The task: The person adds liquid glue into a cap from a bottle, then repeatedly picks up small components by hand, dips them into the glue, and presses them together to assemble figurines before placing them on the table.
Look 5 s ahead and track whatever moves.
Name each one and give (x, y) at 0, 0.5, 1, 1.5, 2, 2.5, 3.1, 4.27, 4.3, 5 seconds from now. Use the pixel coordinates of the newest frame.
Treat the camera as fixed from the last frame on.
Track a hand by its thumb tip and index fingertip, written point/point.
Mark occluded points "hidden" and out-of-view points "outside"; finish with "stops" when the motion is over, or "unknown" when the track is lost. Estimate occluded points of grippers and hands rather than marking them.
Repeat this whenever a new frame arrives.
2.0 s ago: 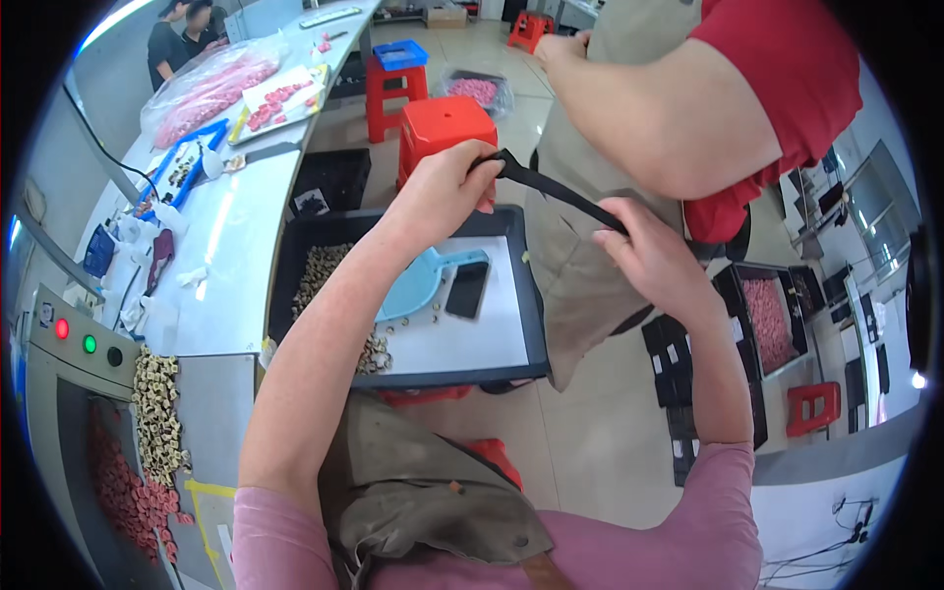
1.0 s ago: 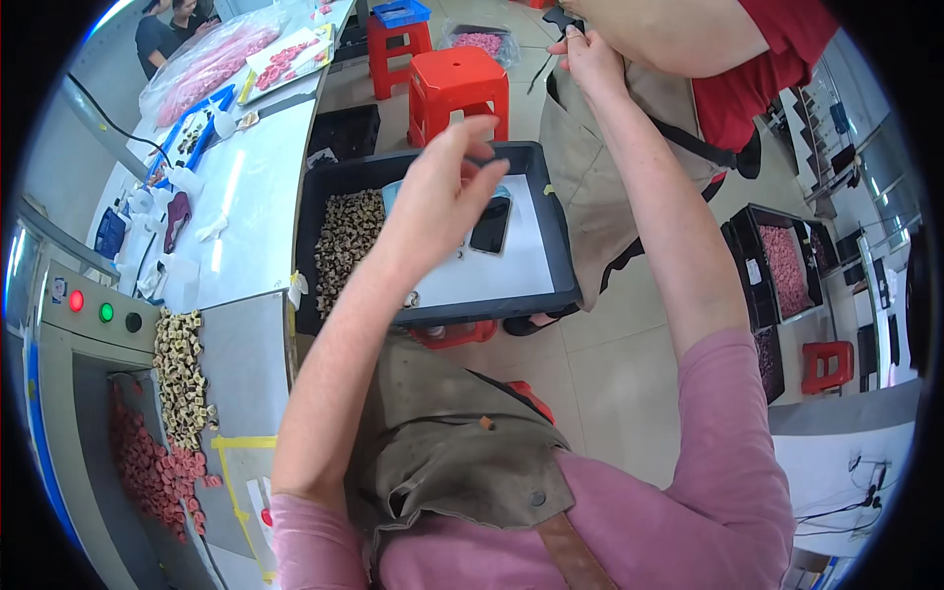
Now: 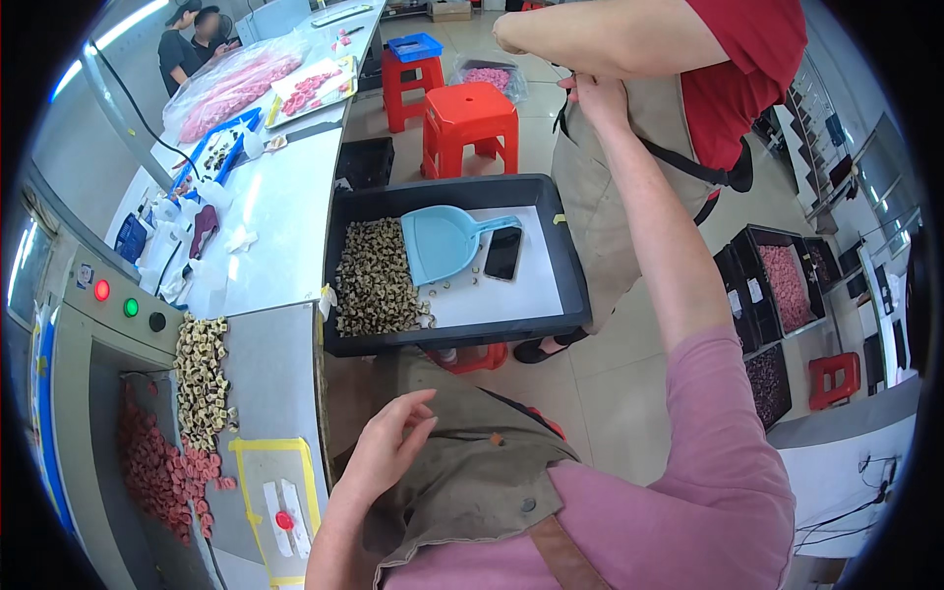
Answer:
black strap: (566, 100) (554, 101) (548, 110) (539, 92) hidden hidden hidden hidden hidden hidden
left hand: (429, 425)/(430, 395) (421, 423)/(423, 398) (424, 424)/(426, 401) (421, 421)/(424, 398) (432, 430)/(433, 405) (442, 528)/(427, 503) (358, 583)/(366, 567) (330, 567)/(346, 548) (331, 560)/(346, 543) (385, 530)/(396, 526)
right hand: (577, 64)/(568, 69) (572, 69)/(563, 74) (568, 71)/(571, 70) (564, 90)/(570, 87) (511, 252)/(507, 236) (439, 436)/(428, 431) outside (331, 533)/(329, 548) (333, 529)/(331, 544) (335, 522)/(329, 532)

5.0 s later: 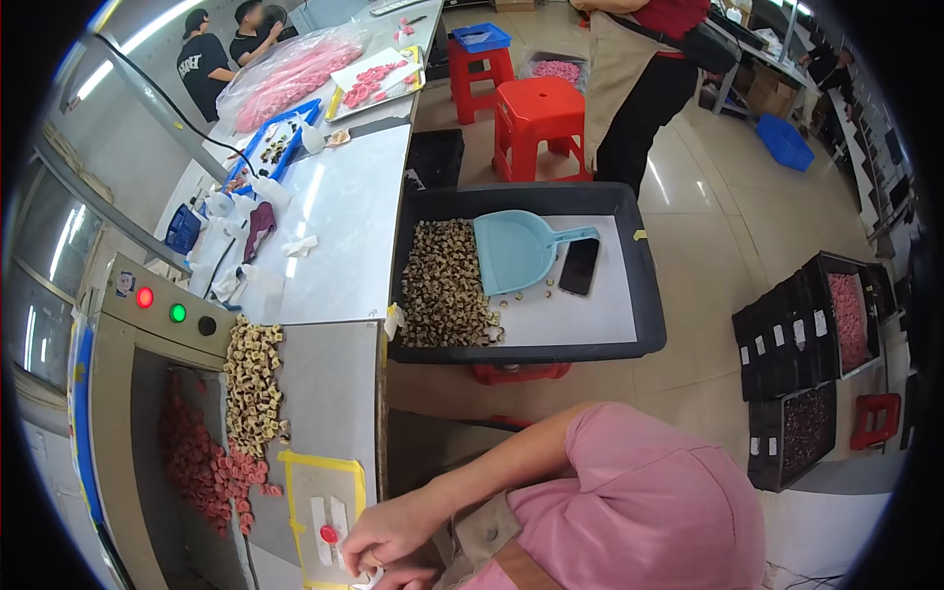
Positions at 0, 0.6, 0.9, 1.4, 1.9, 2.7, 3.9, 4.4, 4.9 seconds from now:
cream and brown figurine body: hidden hidden hidden (275, 457) (309, 465) (320, 477) (335, 535) (326, 550) (334, 573)
left hand: (416, 583)/(428, 578) outside outside outside (281, 489)/(273, 483) (325, 581)/(316, 559) (327, 579)/(315, 559) (328, 574)/(326, 555) (335, 578)/(324, 567)
right hand: (369, 567)/(361, 574) (357, 532)/(347, 536) (372, 545)/(362, 553) (282, 454)/(271, 456) (313, 465)/(303, 461) (331, 477)/(314, 475) (341, 529)/(327, 534) (327, 550)/(320, 546) (336, 576)/(330, 570)

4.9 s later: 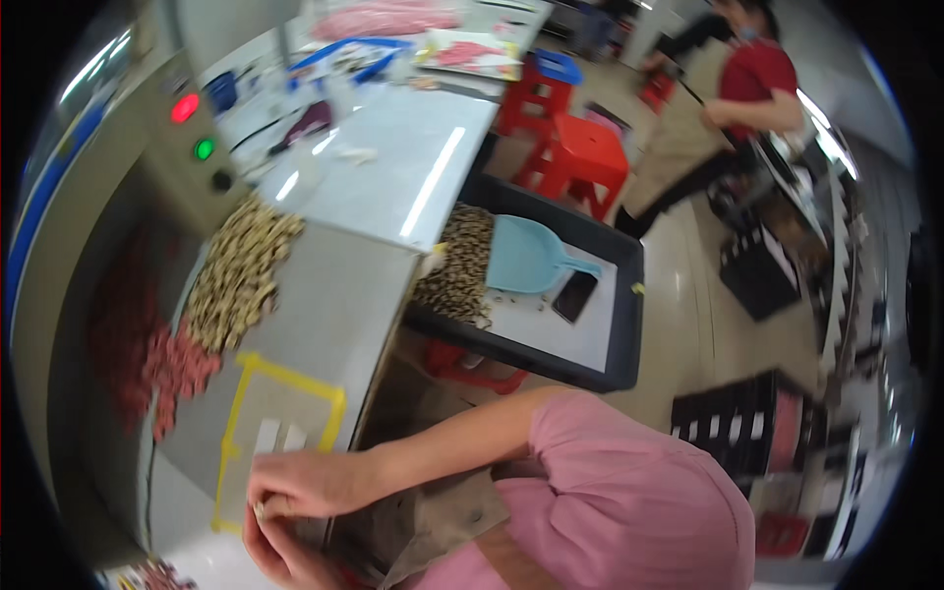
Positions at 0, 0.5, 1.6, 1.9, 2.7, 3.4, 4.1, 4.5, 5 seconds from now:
small pink figurine cap: hidden hidden (286, 502) (264, 566) (265, 574) outside hidden hidden hidden
cream and brown figurine body: (263, 510) hidden (287, 499) (265, 565) (265, 572) outside hidden hidden hidden
left hand: (259, 517)/(245, 498) (247, 509)/(239, 488) (300, 510)/(260, 486) (276, 567)/(248, 554) (275, 575)/(247, 563) outside outside unknown
right hand: (270, 515)/(263, 505) (269, 508)/(267, 495) (332, 481)/(295, 471) (430, 408)/(429, 410) (391, 499)/(388, 496) (431, 518)/(424, 511) (451, 386)/(449, 383) (424, 418)/(417, 413) (368, 375)/(353, 368)

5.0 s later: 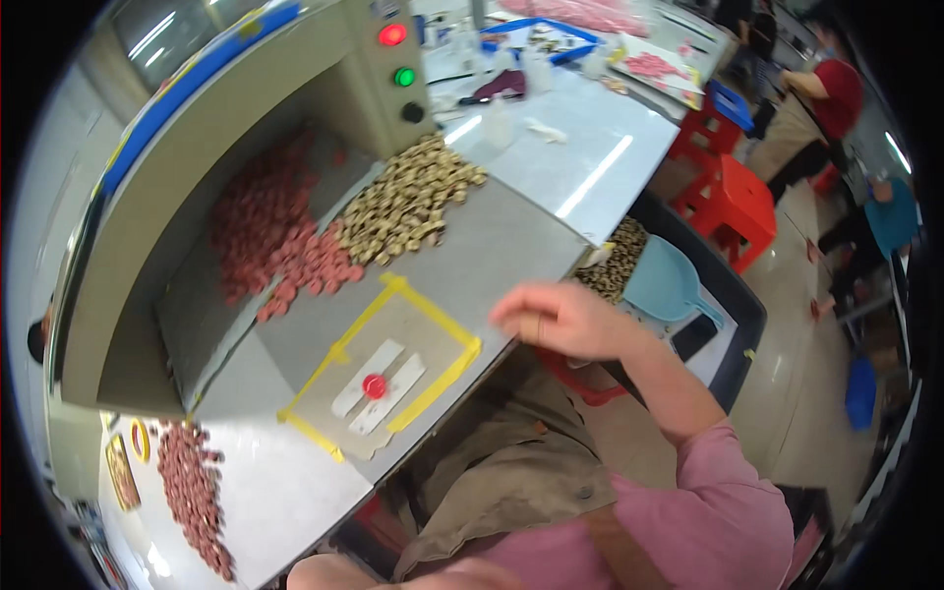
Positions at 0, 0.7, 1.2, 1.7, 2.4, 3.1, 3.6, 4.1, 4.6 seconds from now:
small pink figurine cap: hidden hidden hidden hidden (354, 422) (340, 426) (339, 426) (334, 422) (356, 412)
cream and brown figurine body: hidden (436, 238) (411, 316) (410, 302) (428, 305) (418, 319) (374, 395) (374, 389) (365, 407)
left hand: outside (285, 332)/(266, 313) (267, 328)/(264, 318) (253, 360)/(247, 339) (346, 434)/(339, 411) (330, 439)/(332, 407) (328, 439)/(326, 404) (327, 435)/(327, 406) (356, 427)/(350, 402)
right hand: (511, 328)/(497, 318) (447, 245)/(437, 235) (417, 324)/(408, 313) (417, 318)/(408, 309) (440, 315)/(423, 301) (430, 322)/(420, 311) (389, 392)/(372, 385) (388, 385)/(373, 378) (378, 406)/(361, 395)

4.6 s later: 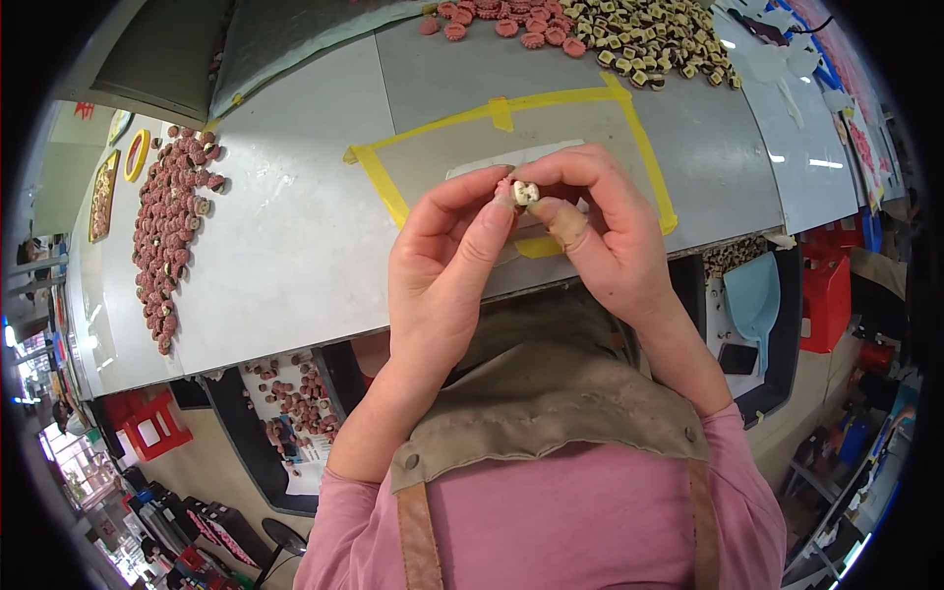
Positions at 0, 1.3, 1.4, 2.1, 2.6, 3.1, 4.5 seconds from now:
translucent glue bottle: (764, 65) (764, 65) (764, 65) (764, 65) (744, 46) (745, 70) (735, 115)
small pink figurine cap: (507, 192) (191, 168) (181, 173) hidden hidden hidden hidden
cream and brown figurine body: (525, 193) (194, 166) (184, 172) hidden hidden hidden hidden
left hand: (500, 212)/(500, 174) (231, 181)/(222, 167) (204, 187)/(197, 175) (439, 81)/(459, 49) (401, 35)/(411, 24) (425, 40)/(433, 28) (391, 27)/(397, 20)
right hand: (545, 202)/(532, 174) (542, 235)/(534, 194) (532, 234)/(522, 197) (795, 168)/(791, 162) (729, 47)/(749, 50) (728, 66)/(754, 60) (713, 109)/(719, 101)

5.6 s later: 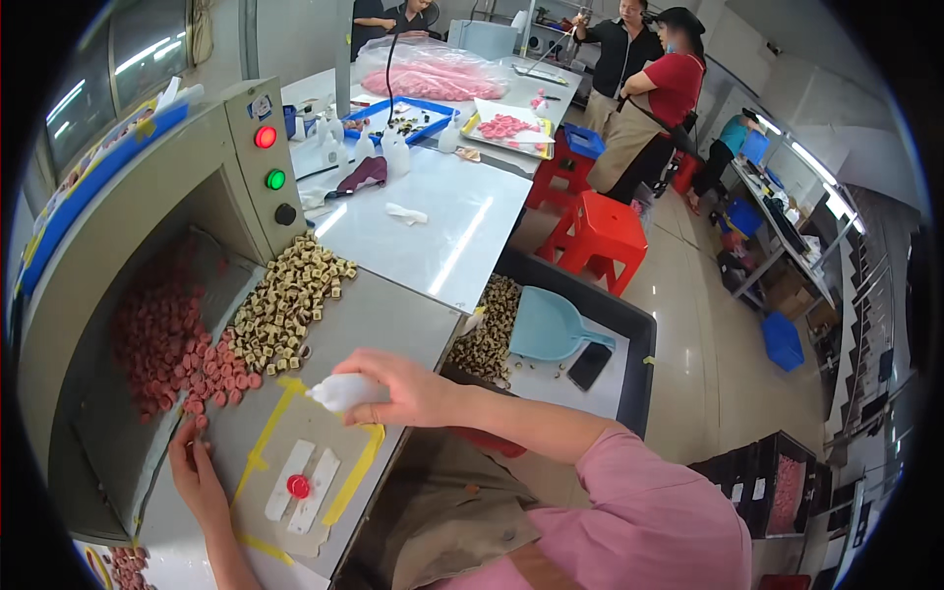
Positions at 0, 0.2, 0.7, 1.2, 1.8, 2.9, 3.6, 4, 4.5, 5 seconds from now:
translucent glue bottle: (348, 392) (345, 408) (339, 451) (341, 445) (357, 330) (381, 215) stops
small pink figurine cap: hidden hidden hidden hidden hidden (194, 397) (194, 397) (186, 417) (248, 524) (259, 522)
cream and brown figurine body: hidden hidden hidden hidden hidden (343, 279) (357, 366) (351, 386) (354, 374) (350, 386)
left hand: (196, 443)/(190, 424) (203, 430)/(199, 412) (207, 424)/(204, 405) (210, 419)/(207, 401) (206, 427)/(205, 411) (210, 434)/(198, 411) (198, 430)/(192, 414) (176, 436)/(170, 420) (242, 536)/(233, 510) (254, 533)/(249, 502)
right hand: (349, 419)/(337, 374) (360, 437)/(345, 387) (360, 469)/(345, 430) (362, 463)/(346, 425) (358, 355)/(358, 322) (345, 289)/(345, 274) (361, 376)/(350, 365) (360, 388)/(352, 381) (369, 364)/(353, 353) (359, 387)/(351, 377)

